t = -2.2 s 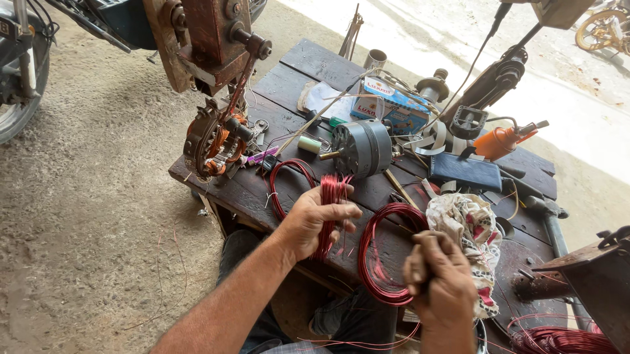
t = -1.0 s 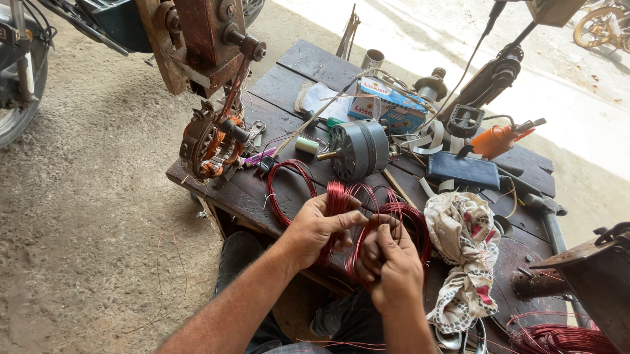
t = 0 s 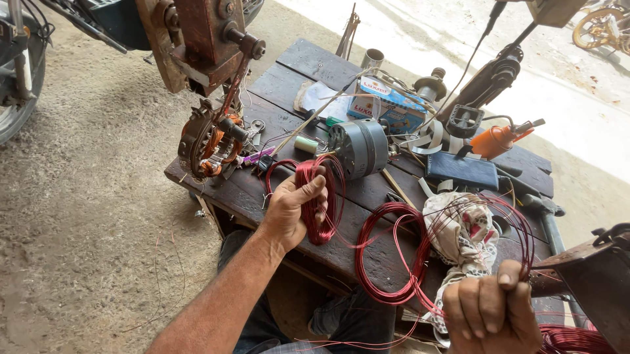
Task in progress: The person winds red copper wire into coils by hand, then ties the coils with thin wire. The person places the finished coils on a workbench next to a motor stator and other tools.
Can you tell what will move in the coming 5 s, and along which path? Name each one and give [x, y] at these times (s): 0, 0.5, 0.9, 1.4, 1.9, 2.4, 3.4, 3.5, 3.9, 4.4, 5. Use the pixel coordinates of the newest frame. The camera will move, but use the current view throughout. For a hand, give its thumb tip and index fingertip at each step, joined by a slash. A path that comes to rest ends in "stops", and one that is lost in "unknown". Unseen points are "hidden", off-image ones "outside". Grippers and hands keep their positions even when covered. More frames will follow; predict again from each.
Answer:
thick red wire coil: [315, 202] [331, 214] [330, 215] [343, 221] [337, 231] [340, 236] [325, 245] [327, 247] stops
loose loops of red wire: [472, 254] [375, 220] [367, 221] [375, 226] [372, 214] [375, 212] [375, 209] stops
left hand: [319, 177]/[323, 176] [351, 214]/[353, 197] [352, 207]/[350, 205] [353, 211]/[358, 220] [350, 211]/[341, 240] [357, 214]/[348, 229] [373, 211]/[361, 205] [376, 207]/[364, 205] [351, 248]/[366, 243] [316, 212]/[327, 205] [341, 211]/[344, 212]
right hand: [531, 283]/[509, 282] [377, 227]/[365, 228] [365, 229]/[360, 229] [388, 222]/[382, 223] [357, 230]/[355, 208] [360, 224]/[355, 212] [364, 231]/[360, 221] stops

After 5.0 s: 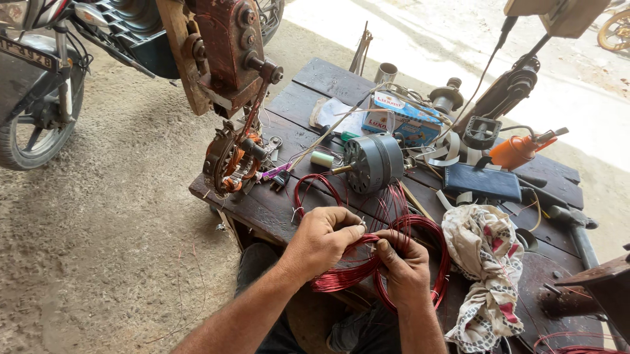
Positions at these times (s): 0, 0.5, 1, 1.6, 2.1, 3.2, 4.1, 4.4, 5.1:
thick red wire coil: [348, 265] [352, 269] [357, 266] [363, 263] [365, 271] [332, 213] [324, 204] stops
loose loops of red wire: [393, 221] [396, 224] [398, 224] [404, 226] [400, 225] [442, 258] [400, 247] [361, 239] [372, 231]
left hand: [360, 226]/[362, 228] [368, 225]/[374, 228] [376, 245]/[377, 240] [360, 242]/[355, 238] [373, 239]/[373, 231] [314, 180]/[329, 160] [387, 257]/[385, 253] [357, 215]/[365, 228] [326, 249]/[320, 224]
right hand: [384, 243]/[378, 235] [377, 250]/[376, 231] [384, 244]/[380, 237] [385, 242]/[382, 237] [383, 239]/[379, 238] [470, 272]/[443, 266] [391, 268]/[375, 264] [352, 267]/[348, 271] [362, 259]/[356, 265]

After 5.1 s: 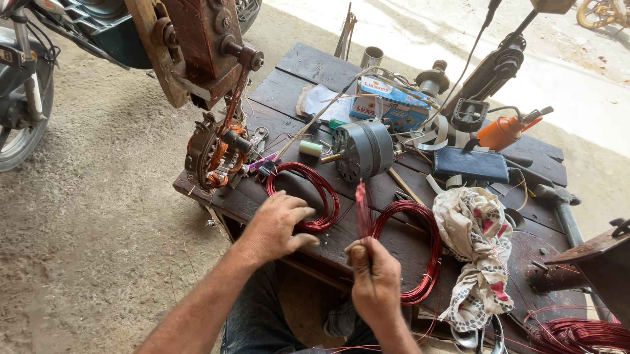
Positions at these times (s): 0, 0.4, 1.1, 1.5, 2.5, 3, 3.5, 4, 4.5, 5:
large red wire coil: [406, 253] [406, 253] [406, 253] [406, 253] [416, 258] [376, 247] [342, 237] [327, 234] [332, 231] [335, 227]
loose loops of red wire: [363, 218] [335, 232] [331, 239] [337, 241] [337, 241] [348, 246] [335, 232] [321, 230] hidden hidden
thin red wire coil: hidden hidden hidden hidden [398, 244] [398, 244] [398, 244] [429, 249] [397, 247] [397, 247]
left hand: [317, 238]/[311, 214] [316, 199]/[332, 214] [297, 199]/[310, 216] [303, 201]/[320, 218] [305, 200]/[322, 217] [337, 209]/[353, 223] [321, 196]/[323, 216] [285, 199]/[304, 212] [299, 192]/[316, 204] [311, 185]/[323, 197]
right hand: [354, 247]/[348, 253] [314, 269]/[317, 258] [402, 238]/[413, 237] [425, 253]/[447, 250] [444, 236]/[462, 216] [369, 266]/[388, 259] [376, 255]/[389, 240] [466, 238]/[470, 234] [360, 279]/[365, 264] [346, 276]/[347, 269]

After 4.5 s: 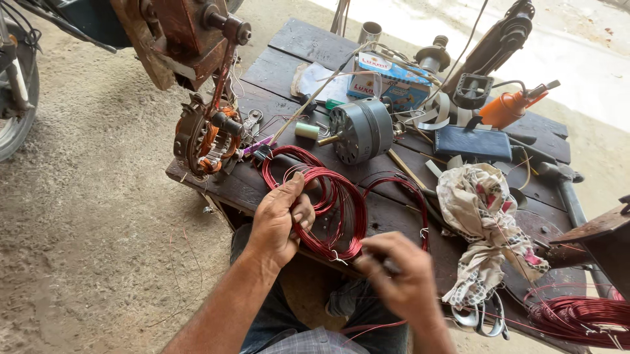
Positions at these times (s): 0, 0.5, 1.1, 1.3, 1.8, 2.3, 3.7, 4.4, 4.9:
large red wire coil: [330, 214] [332, 210] [338, 209] [340, 209] [336, 210] [337, 209] [344, 222] [324, 205] [336, 210]
left hand: [295, 175]/[313, 187] [307, 168]/[320, 180] [319, 172]/[320, 195] [322, 174]/[322, 195] [305, 171]/[313, 189] [304, 170]/[316, 185] [327, 176]/[342, 212] [308, 166]/[313, 159] [319, 170]/[330, 168]
right hand: [359, 262]/[364, 246] [345, 259]/[346, 252] [347, 252]/[349, 259] [343, 257]/[348, 261] [347, 265]/[347, 264] [348, 262]/[337, 259] [365, 215]/[384, 161] [339, 176]/[342, 155] [351, 173]/[355, 161]

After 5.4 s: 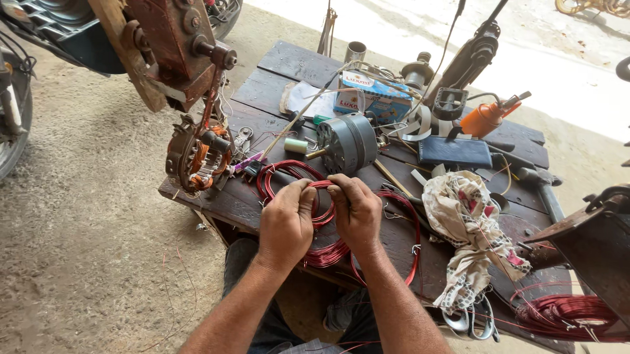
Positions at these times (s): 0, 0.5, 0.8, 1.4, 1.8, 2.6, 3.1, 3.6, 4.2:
large red wire coil: [325, 222] [326, 224] [324, 225] [330, 223] [331, 225] [310, 212] [308, 198] [309, 191] [322, 203]
thin red wire coil: [387, 240] [387, 240] [387, 240] [387, 240] [387, 240] [387, 240] [401, 232] [385, 247] [385, 247]
left hand: [312, 186]/[309, 180] [305, 180]/[314, 192] [307, 180]/[315, 189] [315, 182]/[326, 191] [317, 187]/[326, 185] [282, 167]/[293, 184] [248, 155]/[254, 179] [249, 152]/[257, 177] [303, 166]/[320, 164]
right hand: [329, 183]/[330, 175] [382, 214]/[394, 208] [386, 211]/[393, 210] [338, 210]/[329, 212] [325, 205]/[320, 212] [343, 260]/[356, 205] [365, 265]/[376, 220] [309, 265]/[317, 256] [310, 246]/[305, 234]

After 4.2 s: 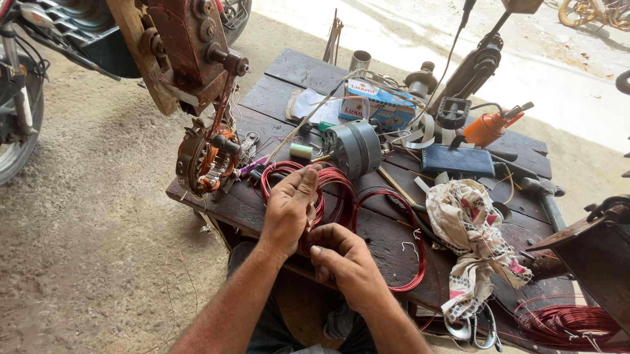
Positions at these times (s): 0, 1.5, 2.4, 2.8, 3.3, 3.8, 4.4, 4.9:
large red wire coil: [326, 208] [322, 213] [310, 207] [311, 200] [316, 204] [319, 208] [324, 214] [325, 214]
left hand: [309, 171]/[324, 170] [315, 187]/[317, 167] [298, 183]/[294, 159] [288, 176]/[280, 158] [308, 193]/[300, 153] [317, 202]/[310, 159] [323, 205]/[327, 171] [323, 205]/[325, 170]
right hand: [313, 250]/[309, 239] [448, 241]/[437, 215] [493, 214]/[470, 218] [606, 276]/[572, 262] [618, 315]/[602, 340] [626, 307]/[604, 332] outside/[605, 283] [611, 268]/[557, 274]

